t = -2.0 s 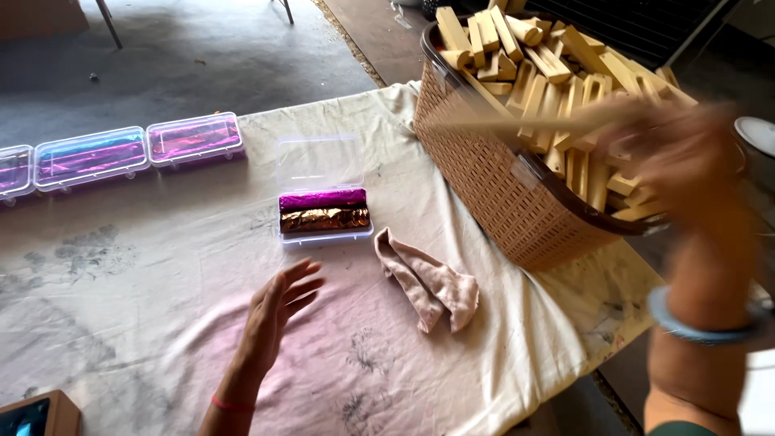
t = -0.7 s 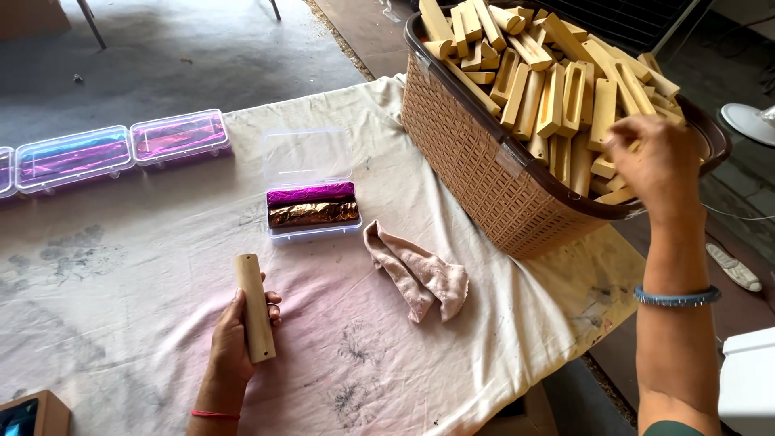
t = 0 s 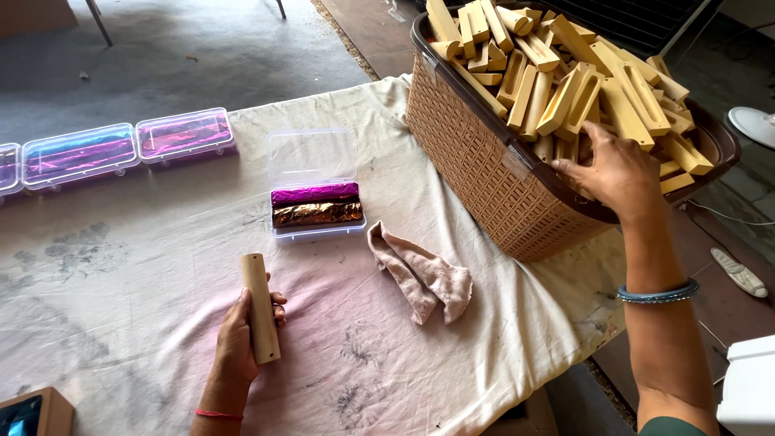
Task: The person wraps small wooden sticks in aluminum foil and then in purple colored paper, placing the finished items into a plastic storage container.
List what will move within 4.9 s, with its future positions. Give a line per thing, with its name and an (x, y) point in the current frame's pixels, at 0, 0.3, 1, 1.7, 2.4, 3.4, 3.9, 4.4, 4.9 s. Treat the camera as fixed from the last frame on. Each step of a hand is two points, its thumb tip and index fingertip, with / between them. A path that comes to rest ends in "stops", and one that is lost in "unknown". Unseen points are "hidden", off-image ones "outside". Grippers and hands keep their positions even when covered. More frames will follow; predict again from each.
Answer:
slotted wooden stick: (260, 308) (262, 308) (264, 308) (263, 306) (265, 307) (236, 308) (212, 275) (204, 281) (170, 289)
slotted wooden stick: hidden hidden hidden hidden (575, 113) (256, 344) stops
small pale pink rag: (423, 274) (423, 274) (423, 274) (423, 274) (423, 274) (415, 284) (218, 323) (228, 340) (203, 341)
left hand: (243, 291)/(268, 276) (246, 291)/(270, 277) (249, 290)/(271, 276) (248, 288)/(271, 274) (251, 288)/(274, 274) (210, 298)/(248, 296) (198, 301)/(236, 281) (157, 311)/(221, 282) (170, 312)/(202, 279)
right hand: (552, 168)/(589, 122) (565, 156)/(604, 112) (590, 123)/(597, 120) (557, 122)/(557, 118) (589, 122)/(601, 107) (403, 307)/(397, 287) (213, 349)/(188, 320) (217, 378)/(187, 345) (198, 351)/(162, 322)

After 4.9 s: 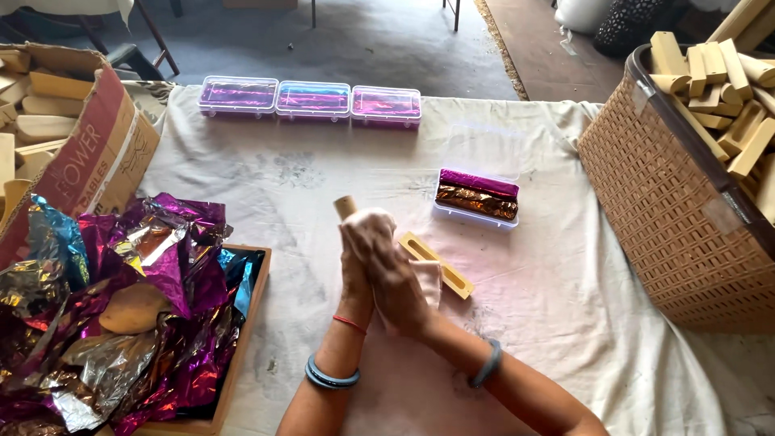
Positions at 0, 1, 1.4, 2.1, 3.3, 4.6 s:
slotted wooden stick: (351, 216) (360, 223) (362, 235) (364, 259) (335, 259) (335, 259)
slotted wooden stick: (437, 265) (437, 265) (437, 265) (437, 265) (413, 242) (390, 254)
small pale pink rag: (390, 254) (385, 273) (372, 263) (397, 304) (423, 295) (406, 309)
left hand: (349, 232)/(373, 217) (338, 222)/(373, 226) (390, 249)/(374, 215) (346, 221)/(360, 205) (387, 233)/(378, 215) (353, 224)/(356, 221)
right hand: (375, 264)/(366, 229) (381, 276)/(375, 252) (360, 227)/(366, 194) (383, 285)/(373, 271) (426, 274)/(432, 255) (419, 269)/(422, 265)

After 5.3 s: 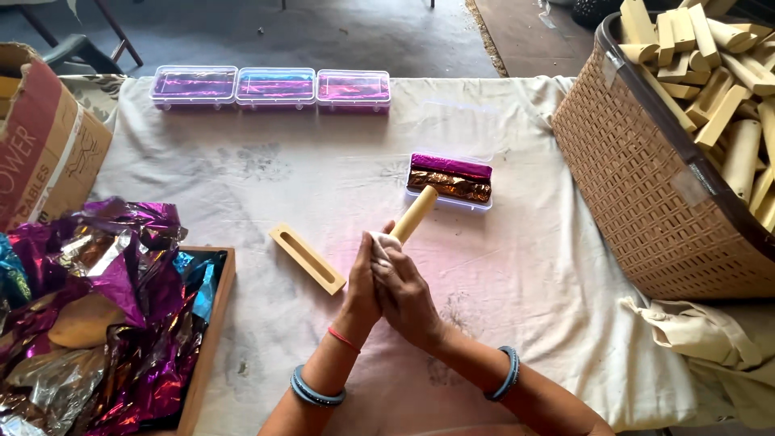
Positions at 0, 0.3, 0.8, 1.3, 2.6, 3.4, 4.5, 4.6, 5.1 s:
slotted wooden stick: (411, 219) (433, 230) (400, 240) (371, 251) (372, 243) (361, 236) (453, 254) (449, 253) (382, 241)
small pale pink rag: (385, 252) (396, 270) (432, 253) (390, 299) (374, 319) (381, 308) (458, 272) (454, 275) (404, 318)
left hand: (369, 237)/(395, 226) (374, 235)/(408, 232) (364, 229)/(378, 232) (357, 231)/(357, 208) (369, 228)/(374, 206) (351, 234)/(383, 216) (456, 254)/(459, 260) (452, 264)/(447, 264) (379, 218)/(381, 221)
right hand: (383, 272)/(377, 247) (400, 267)/(393, 259) (432, 236)/(434, 221) (394, 289)/(387, 261) (383, 292)/(377, 281) (385, 289)/(372, 263) (460, 234)/(457, 231) (467, 225)/(458, 232) (395, 284)/(398, 270)

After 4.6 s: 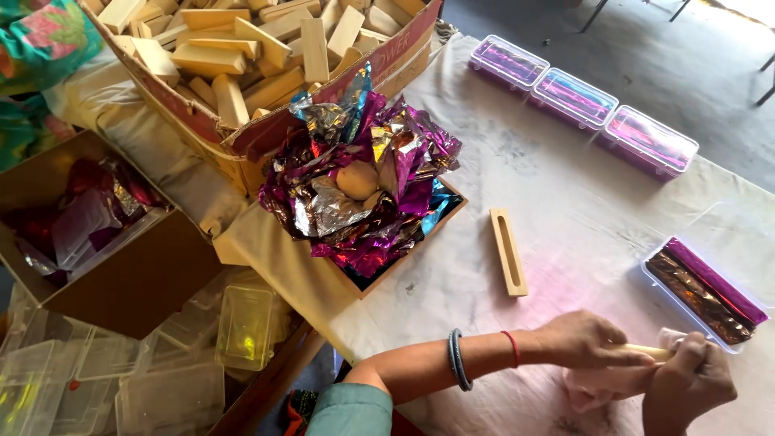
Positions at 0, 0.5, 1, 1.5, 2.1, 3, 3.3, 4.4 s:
slotted wooden stick: (648, 352) (572, 287) (606, 290) (611, 312) (570, 290) (664, 317) (638, 333) (566, 247)
small pale pink rag: (630, 375) (557, 365) (561, 376) (550, 378) (550, 381) (567, 369) (590, 372) hidden
left hand: (639, 364)/(624, 359) (585, 266)/(578, 270) (607, 292)/(620, 284) (607, 313)/(621, 310) (579, 269)/(577, 289) (615, 327)/(613, 344) (615, 330)/(607, 352) (527, 237)/(516, 220)
right hand: (693, 345)/(670, 342) (573, 332)/(585, 324) (584, 325)/(606, 301) (616, 335)/(621, 315) (545, 330)/(551, 313) (624, 331)/(661, 309) (664, 338)/(709, 324) (554, 277)/(580, 254)

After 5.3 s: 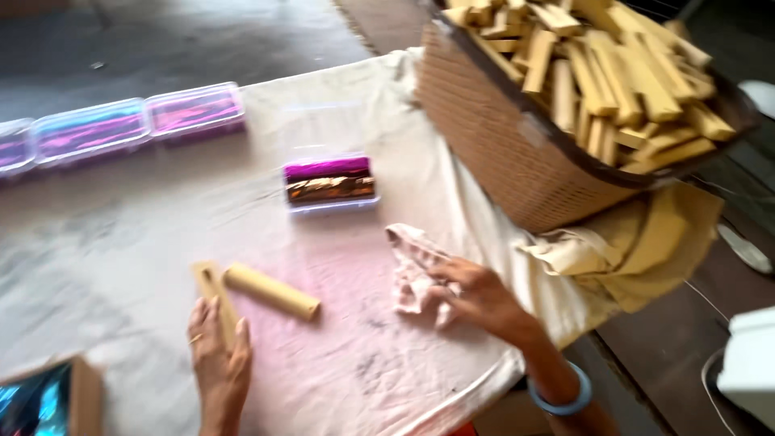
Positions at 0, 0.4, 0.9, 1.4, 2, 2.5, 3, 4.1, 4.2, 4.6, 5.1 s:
slotted wooden stick: (216, 303) (294, 232) (259, 254) (230, 254) (191, 315) stops
slotted wooden stick: (272, 291) (272, 291) (310, 243) (238, 291) stops
small pale pink rag: (419, 274) (463, 271) stops
cream fabric bag: (630, 248) (700, 290) (642, 276) (623, 284) (445, 242) outside outside outside outside outside outside
left hand: (242, 323)/(216, 301) (309, 258)/(290, 233) (349, 254)/(338, 225) (282, 262)/(256, 238) (443, 387)/(393, 277) outside outside outside outside outside outside
right hand: (433, 291)/(432, 278) (689, 248)/(765, 267) (669, 217)/(729, 225) (551, 184)/(579, 166) (420, 283)/(436, 233) (216, 431)/(161, 308) outside outside outside outside outside

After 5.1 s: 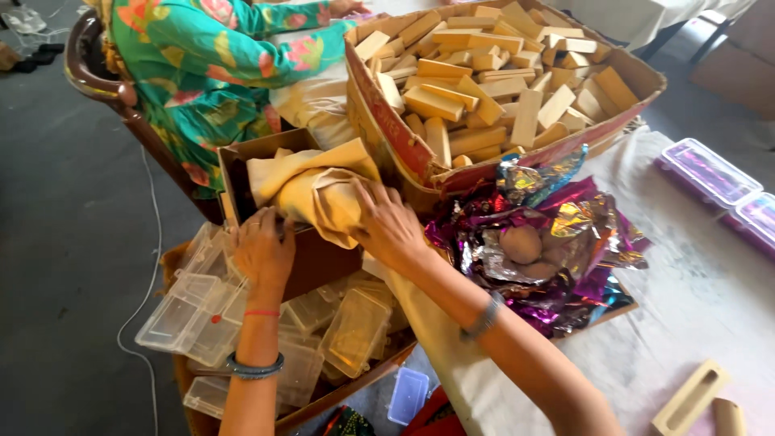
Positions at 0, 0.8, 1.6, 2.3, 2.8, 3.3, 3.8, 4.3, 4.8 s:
slotted wooden stick: (691, 398) (691, 398) (674, 394) (709, 409) (691, 407) (687, 386) (683, 366) (682, 402) (678, 409)
slotted wooden stick: (729, 418) (729, 418) (729, 418) (729, 418) (729, 418) (729, 418) (729, 418) outside outside
cream fabric bag: (315, 188) (333, 194) (411, 241) stops
left hand: (290, 221)/(272, 209) (359, 231)/(353, 202) (666, 426)/(667, 356) (693, 390)/(715, 399) (684, 389)/(696, 388) outside (661, 369)/(657, 371) (691, 407)/(680, 397) (670, 374)/(688, 393)
right hand: (351, 231)/(356, 177) outside outside (711, 427)/(735, 404) outside outside/(755, 433) outside outside outside

